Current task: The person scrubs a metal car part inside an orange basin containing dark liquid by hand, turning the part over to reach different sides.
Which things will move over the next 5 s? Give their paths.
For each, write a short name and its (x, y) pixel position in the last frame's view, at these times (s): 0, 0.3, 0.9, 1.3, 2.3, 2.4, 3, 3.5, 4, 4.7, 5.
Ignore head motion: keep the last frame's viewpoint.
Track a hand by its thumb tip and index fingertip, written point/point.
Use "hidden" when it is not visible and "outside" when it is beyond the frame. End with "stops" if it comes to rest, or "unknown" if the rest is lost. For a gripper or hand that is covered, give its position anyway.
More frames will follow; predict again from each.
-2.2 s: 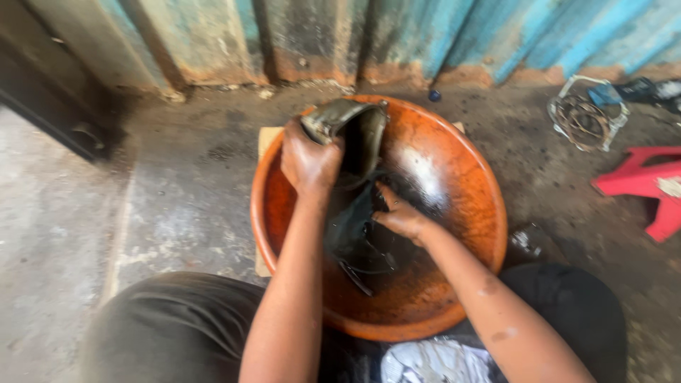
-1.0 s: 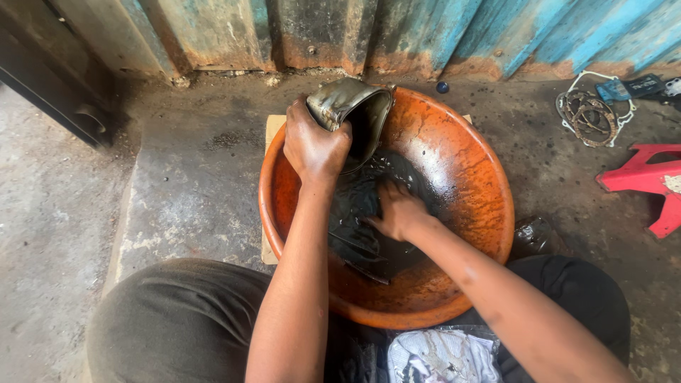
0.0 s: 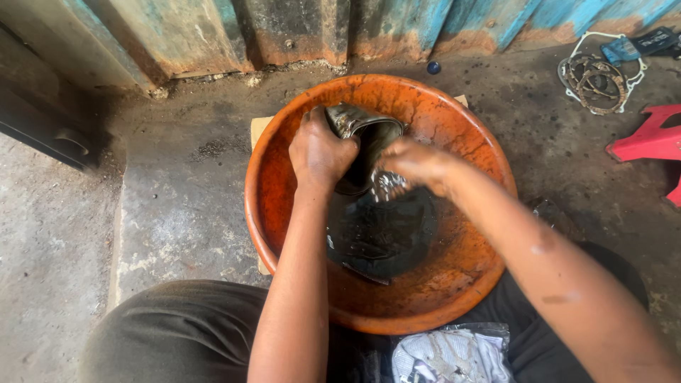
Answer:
gray metal engine cover: (364, 147) (358, 148) (382, 152) (390, 132) (389, 136) (386, 142) (375, 144) (374, 143) stops
left hand: (350, 139)/(319, 107) (351, 138)/(323, 112) (359, 162)/(351, 112) (368, 151)/(361, 88) (369, 155)/(354, 103) (364, 158)/(354, 105) (362, 157)/(339, 108) stops
right hand: (380, 166)/(378, 172) (381, 126)/(384, 134) (412, 194)/(400, 168) (416, 170)/(410, 152) (412, 170)/(412, 151) (404, 173)/(404, 155) (368, 214)/(363, 215) (399, 228)/(404, 226) (412, 187)/(415, 182) (405, 225)/(410, 221) (370, 198)/(369, 196)

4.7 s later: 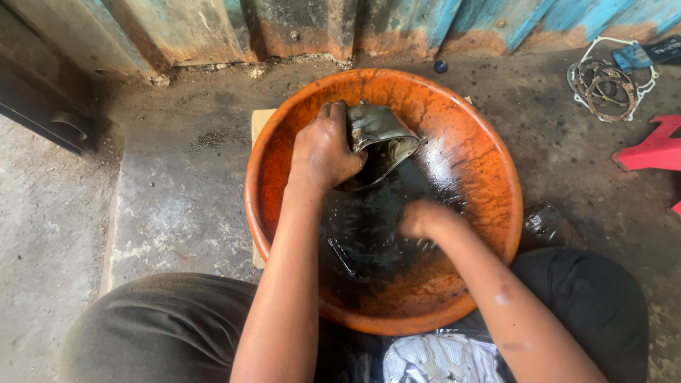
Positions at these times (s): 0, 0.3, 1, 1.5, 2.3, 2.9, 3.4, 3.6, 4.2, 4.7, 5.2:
gray metal engine cover: (380, 144) (379, 138) (364, 163) (378, 172) (383, 181) (376, 178) (375, 178) (378, 175) (377, 179) (381, 175) (372, 181)
left hand: (361, 154)/(341, 112) (359, 155)/(339, 109) (357, 146)/(328, 124) (368, 134)/(346, 152) (366, 154)/(351, 146) (371, 155)/(352, 139) (375, 153)/(355, 137) (377, 154)/(354, 139) (379, 157)/(356, 140) (378, 153)/(358, 136) (370, 163)/(348, 147)
right hand: (405, 227)/(411, 222) (371, 198)/(370, 195) (390, 204)/(377, 192) (423, 166)/(424, 163) (418, 191)/(416, 190) (399, 227)/(402, 229) (392, 198)/(388, 186) (392, 215)/(385, 202) (393, 205)/(383, 194) (389, 223)/(381, 209) (376, 229)/(367, 220)

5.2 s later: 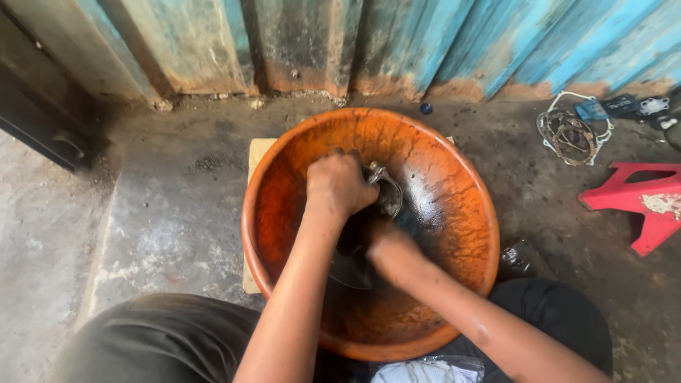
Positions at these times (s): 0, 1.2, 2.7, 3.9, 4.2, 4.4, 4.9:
right hand: (373, 250)/(365, 241) (404, 255)/(396, 247) (384, 269)/(378, 255) (392, 257)/(394, 252) (384, 253)/(388, 248) (384, 246)/(388, 243) (383, 251)/(383, 249)

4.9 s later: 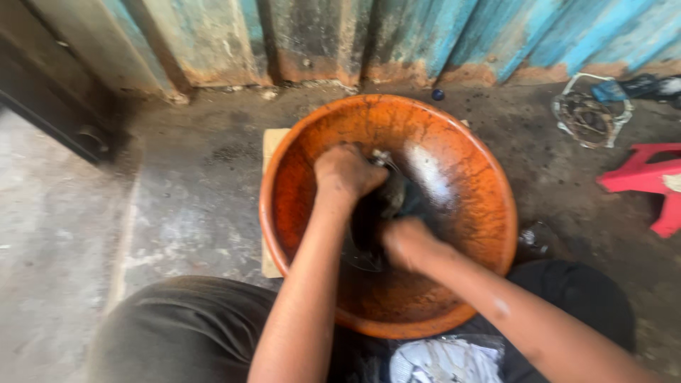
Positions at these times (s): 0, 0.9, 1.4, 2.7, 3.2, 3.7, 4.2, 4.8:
gray metal engine cover: (378, 199) (395, 173) (410, 137) (414, 147) (406, 169) (412, 188) (403, 205) (399, 205)
left hand: (375, 168)/(357, 161) (363, 175)/(375, 131) (379, 149)/(399, 98) (385, 161)/(406, 120) (384, 163)/(380, 137) (395, 172)/(384, 150) (380, 177)/(369, 180) (379, 173)/(357, 176)
right hand: (390, 242)/(391, 239) (436, 192)/(417, 180) (438, 180)/(428, 148) (427, 191)/(427, 154) (424, 205)/(404, 189) (416, 213)/(402, 204) (408, 200)/(403, 194) (380, 201)/(380, 190)

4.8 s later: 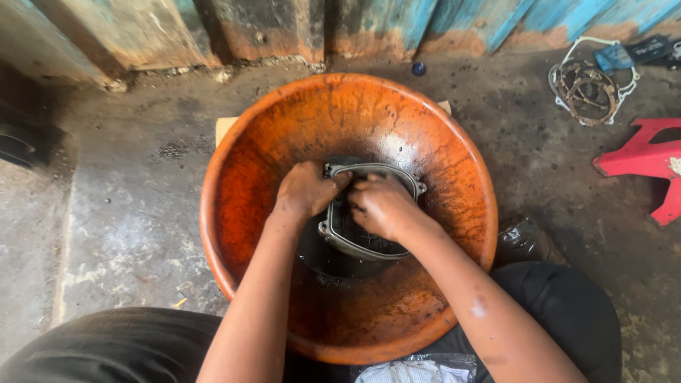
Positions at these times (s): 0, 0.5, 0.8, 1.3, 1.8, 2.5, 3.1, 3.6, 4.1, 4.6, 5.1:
left hand: (346, 177)/(324, 179) (349, 176)/(334, 170) (349, 174)/(330, 174) (351, 172)/(335, 170) (351, 172)/(332, 173) (351, 174)/(330, 178) (352, 174)/(332, 175) (352, 174)/(333, 173) (351, 174)/(333, 173) (355, 176)/(330, 189) (355, 174)/(331, 189)
right hand: (351, 207)/(350, 194) (364, 214)/(354, 203) (357, 218)/(354, 211) (370, 225)/(357, 220) (367, 214)/(356, 213) (373, 221)/(359, 216) (367, 218)/(357, 218) (364, 216)/(355, 216) (368, 221)/(359, 219) (370, 222)/(359, 219) (364, 222)/(357, 217)

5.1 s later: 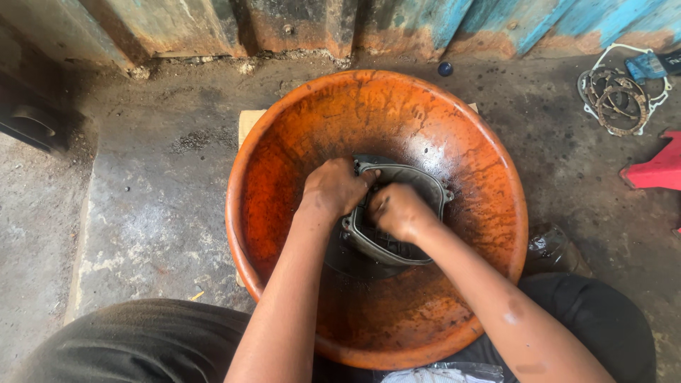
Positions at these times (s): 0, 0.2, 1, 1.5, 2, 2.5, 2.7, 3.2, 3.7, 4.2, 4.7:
gray metal engine cover: (396, 213) (396, 212) (408, 186) (411, 185) (382, 213) (379, 199) (381, 197) (393, 167) (370, 203) (358, 201) (379, 191)
thin metal pick: hidden hidden (426, 187) (433, 174) (415, 186) (401, 195) (395, 199) (410, 181) (420, 181) (390, 214) (387, 216)
left hand: (378, 172)/(350, 186) (377, 172)/(349, 181) (383, 148)/(355, 144) (394, 150)/(367, 147) (382, 167)/(360, 163) (352, 203)/(332, 193) (364, 180)/(336, 178) (373, 184)/(335, 140) (348, 176)/(331, 176) (343, 171)/(319, 171) (367, 163)/(341, 162)
right hand: (380, 221)/(373, 216) (386, 220)/(378, 218) (427, 193)/(421, 183) (439, 179)/(432, 168) (407, 205)/(390, 192) (404, 206)/(391, 194) (406, 210)/(394, 198) (416, 169)/(415, 170) (420, 175)/(416, 172) (389, 214)/(384, 215) (388, 210)/(384, 211)

